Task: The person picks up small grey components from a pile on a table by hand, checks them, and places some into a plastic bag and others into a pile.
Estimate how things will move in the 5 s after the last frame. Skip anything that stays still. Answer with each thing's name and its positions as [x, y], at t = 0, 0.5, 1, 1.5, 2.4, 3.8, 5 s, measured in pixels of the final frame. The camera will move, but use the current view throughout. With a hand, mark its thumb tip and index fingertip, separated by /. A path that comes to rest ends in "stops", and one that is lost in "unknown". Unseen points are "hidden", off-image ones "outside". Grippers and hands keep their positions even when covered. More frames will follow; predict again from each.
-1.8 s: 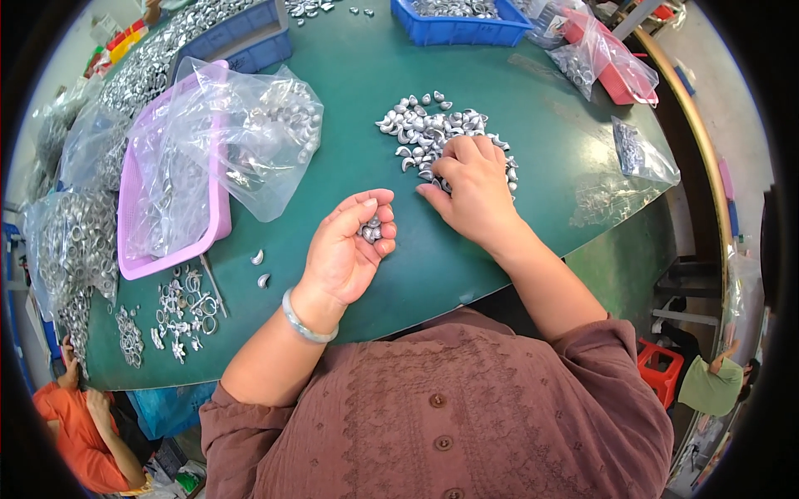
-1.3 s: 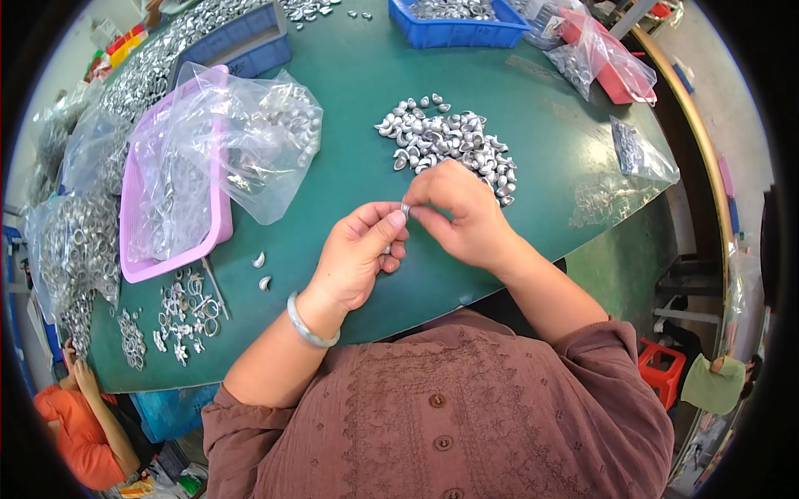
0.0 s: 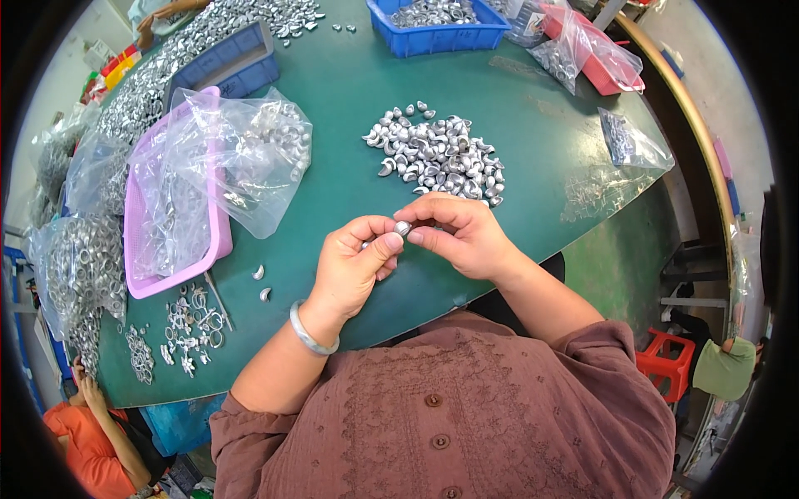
left hand: [396, 235]/[400, 230] [391, 228]/[399, 232] [396, 233]/[402, 236] [400, 238]/[400, 233] [391, 233]/[400, 228] [380, 222]/[394, 235] [391, 231]/[397, 233]

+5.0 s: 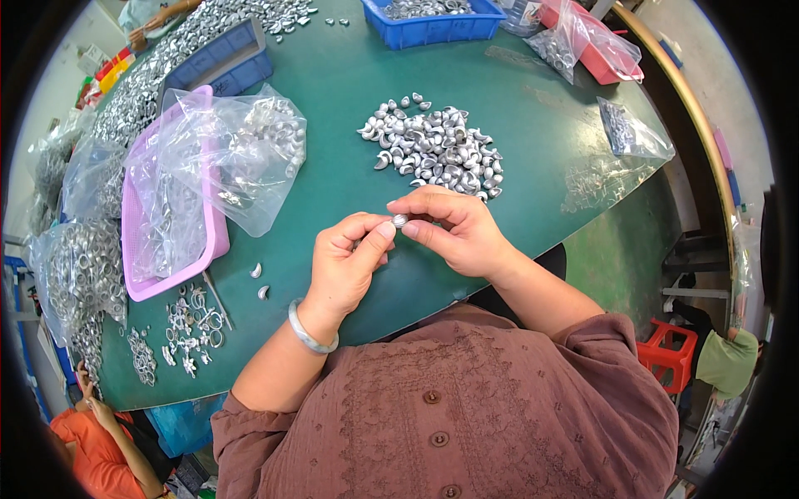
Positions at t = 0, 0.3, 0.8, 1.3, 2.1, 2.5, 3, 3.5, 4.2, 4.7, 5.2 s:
small grey crescent component: [399, 221] [400, 221] [400, 223] [401, 224] [397, 223] [395, 223] [382, 219] [386, 220] [391, 221] [396, 221] [401, 222]

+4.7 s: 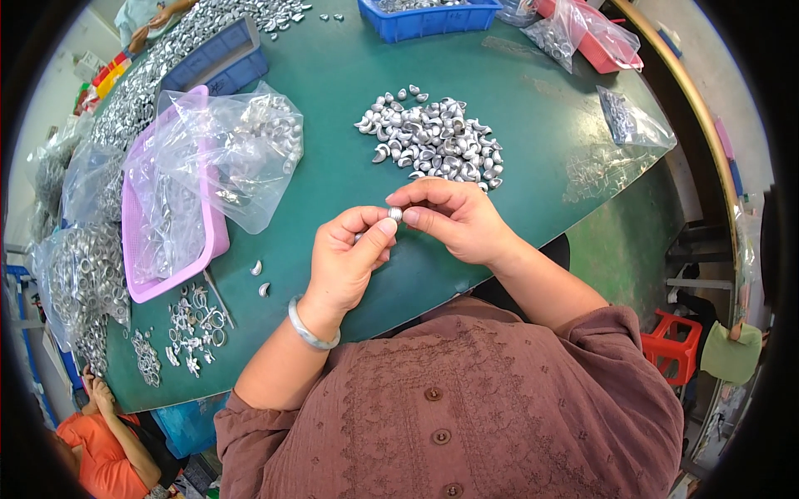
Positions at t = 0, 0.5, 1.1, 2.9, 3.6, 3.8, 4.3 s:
left hand: [387, 220]/[393, 217] [396, 229]/[398, 221] [399, 231]/[400, 222] unknown

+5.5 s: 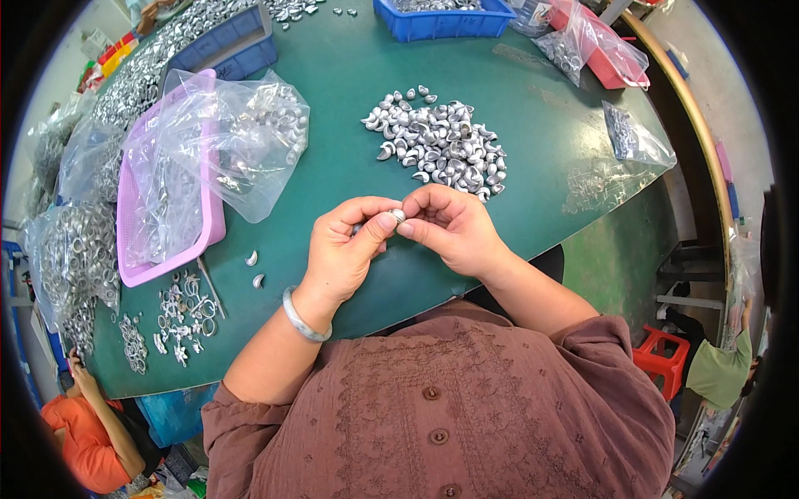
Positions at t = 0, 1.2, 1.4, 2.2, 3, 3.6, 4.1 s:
handful of small grey metal components: hidden hidden hidden hidden [353, 229] [349, 243] [202, 158]
small grey crescent component: [397, 216] [396, 215] [396, 214] [393, 209] [357, 191] [357, 225] hidden
left hand: [392, 218]/[398, 208] [386, 218]/[398, 202] [386, 216]/[397, 202] [379, 207]/[390, 208] [344, 183]/[364, 196] [342, 196]/[366, 197] [193, 127]/[206, 126]
right hand: [403, 225]/[405, 217] [406, 222]/[402, 211] [407, 223]/[404, 215] [402, 221]/[405, 216] [425, 199]/[424, 210] [403, 163]/[391, 143] [404, 166]/[398, 164]

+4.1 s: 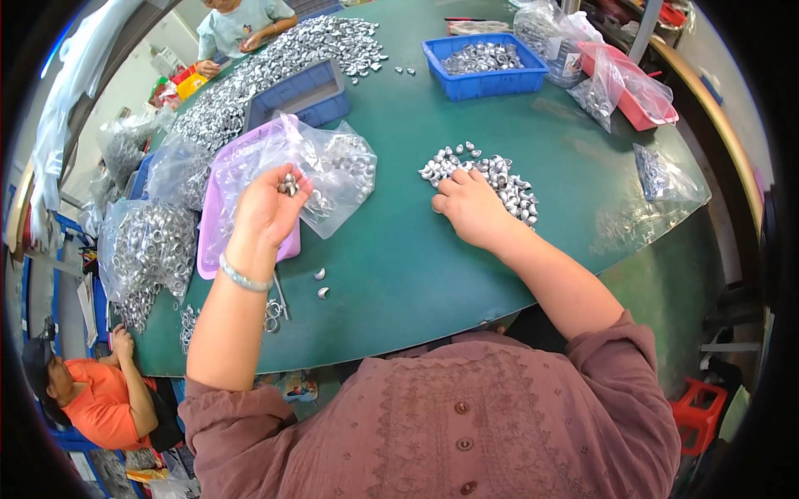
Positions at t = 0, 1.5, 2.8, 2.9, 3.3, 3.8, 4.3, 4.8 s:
small grey crescent component: hidden [466, 260] [456, 255] [456, 255] [433, 242] [422, 262] hidden hidden
small grey crescent component: hidden [464, 224] [464, 224] [464, 224] [464, 224] [459, 233] [459, 251] [462, 254]
left hand: [282, 161]/[293, 162] [453, 253]/[461, 264] [445, 246]/[458, 244] [444, 245]/[456, 245] [428, 236]/[436, 243] [427, 237]/[439, 236] [447, 250]/[454, 253] [451, 255]/[459, 254]
right hand: [453, 210]/[448, 209] [475, 265]/[469, 256] [474, 263]/[459, 259] [472, 264]/[458, 261] [481, 239]/[480, 233] [469, 234]/[470, 230] [469, 255]/[471, 247] [469, 260]/[472, 251]

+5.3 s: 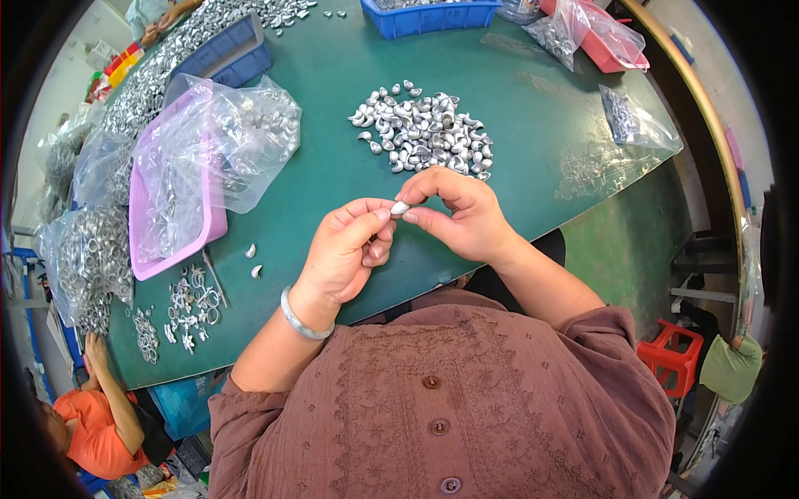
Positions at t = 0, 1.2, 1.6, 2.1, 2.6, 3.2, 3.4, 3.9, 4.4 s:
right hand: [412, 215]/[411, 204] [412, 217]/[410, 191] [415, 214]/[410, 201] [412, 219]/[406, 189] [407, 222]/[401, 184] [408, 223]/[402, 192] [405, 228]/[402, 208] stops

